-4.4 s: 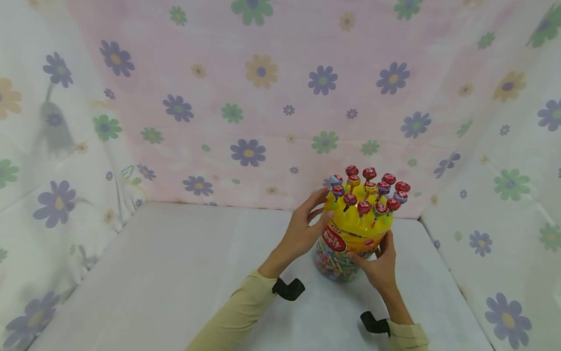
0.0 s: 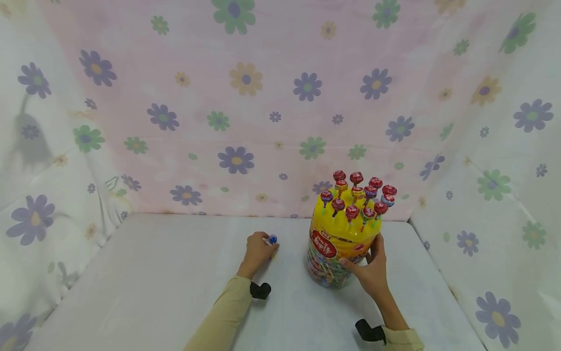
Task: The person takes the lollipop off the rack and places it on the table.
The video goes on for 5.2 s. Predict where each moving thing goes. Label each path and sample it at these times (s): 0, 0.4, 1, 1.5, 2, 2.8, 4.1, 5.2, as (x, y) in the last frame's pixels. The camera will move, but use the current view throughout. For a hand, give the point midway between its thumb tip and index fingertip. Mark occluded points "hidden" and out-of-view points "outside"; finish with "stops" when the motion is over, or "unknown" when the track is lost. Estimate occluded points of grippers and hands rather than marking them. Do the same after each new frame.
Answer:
purple lollipop: (326, 197) (326, 197) (326, 197) (326, 197) (325, 197) (325, 190) (274, 231) (262, 241)
left hand: (268, 242) (273, 234) (299, 207) (320, 201) (321, 200) (320, 193) (270, 233) (256, 245)

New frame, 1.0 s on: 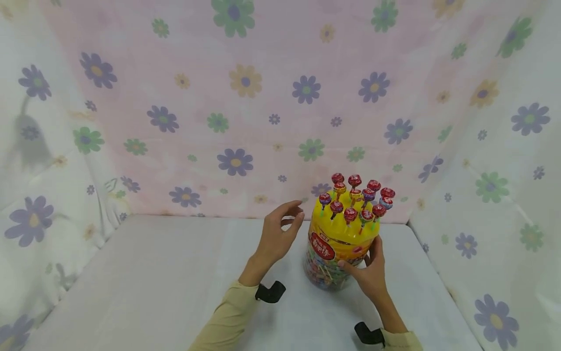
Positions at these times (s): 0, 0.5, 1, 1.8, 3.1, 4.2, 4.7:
purple lollipop: (324, 200) (324, 200) (324, 199) (324, 192) (273, 232) (261, 243) (260, 243)
left hand: (298, 209) (319, 203) (320, 201) (318, 195) (269, 235) (255, 246) (254, 245)

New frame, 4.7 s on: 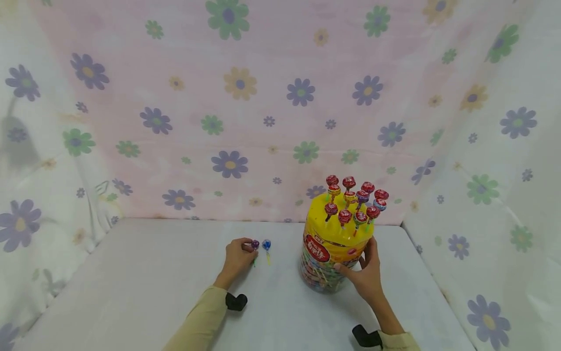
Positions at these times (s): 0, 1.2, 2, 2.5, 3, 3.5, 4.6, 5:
dark red and black lollipop: (330, 210) (330, 210) (330, 210) (330, 210) (330, 210) (331, 210) (317, 210) (304, 222)
left hand: (249, 248) (262, 238) (299, 219) (314, 215) (320, 214) (324, 213) (311, 210) (299, 221)

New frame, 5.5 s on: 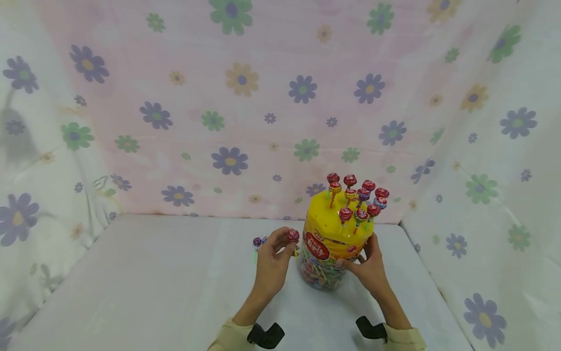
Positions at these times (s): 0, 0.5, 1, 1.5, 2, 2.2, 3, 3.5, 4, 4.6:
dark red and black lollipop: (294, 237) (271, 240) (257, 244) (249, 243) stops
left hand: (289, 236) (267, 241) (254, 245) (243, 246) (242, 243) (242, 242) (241, 242) (238, 242) (249, 236) (276, 229)

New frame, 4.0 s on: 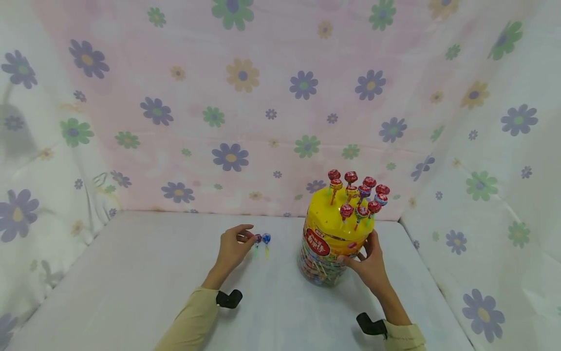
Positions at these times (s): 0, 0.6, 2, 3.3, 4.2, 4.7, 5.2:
orange lollipop: (336, 185) (336, 185) (336, 185) (329, 185) (288, 225) (264, 246) (245, 251)
left hand: (250, 232) (276, 225) (328, 193) (326, 187) (284, 227) (260, 247) (241, 253)

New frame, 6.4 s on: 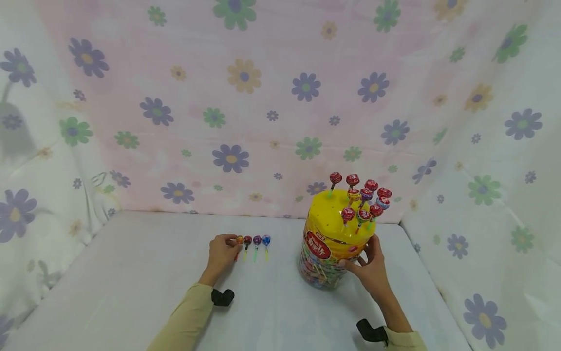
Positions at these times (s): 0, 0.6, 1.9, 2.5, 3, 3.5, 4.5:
red lollipop: (335, 178) (335, 178) (335, 178) (335, 178) (336, 178) (332, 177) (303, 196)
left hand: (233, 241) (230, 241) (292, 196) (318, 182) (332, 180) (331, 177) (300, 198)

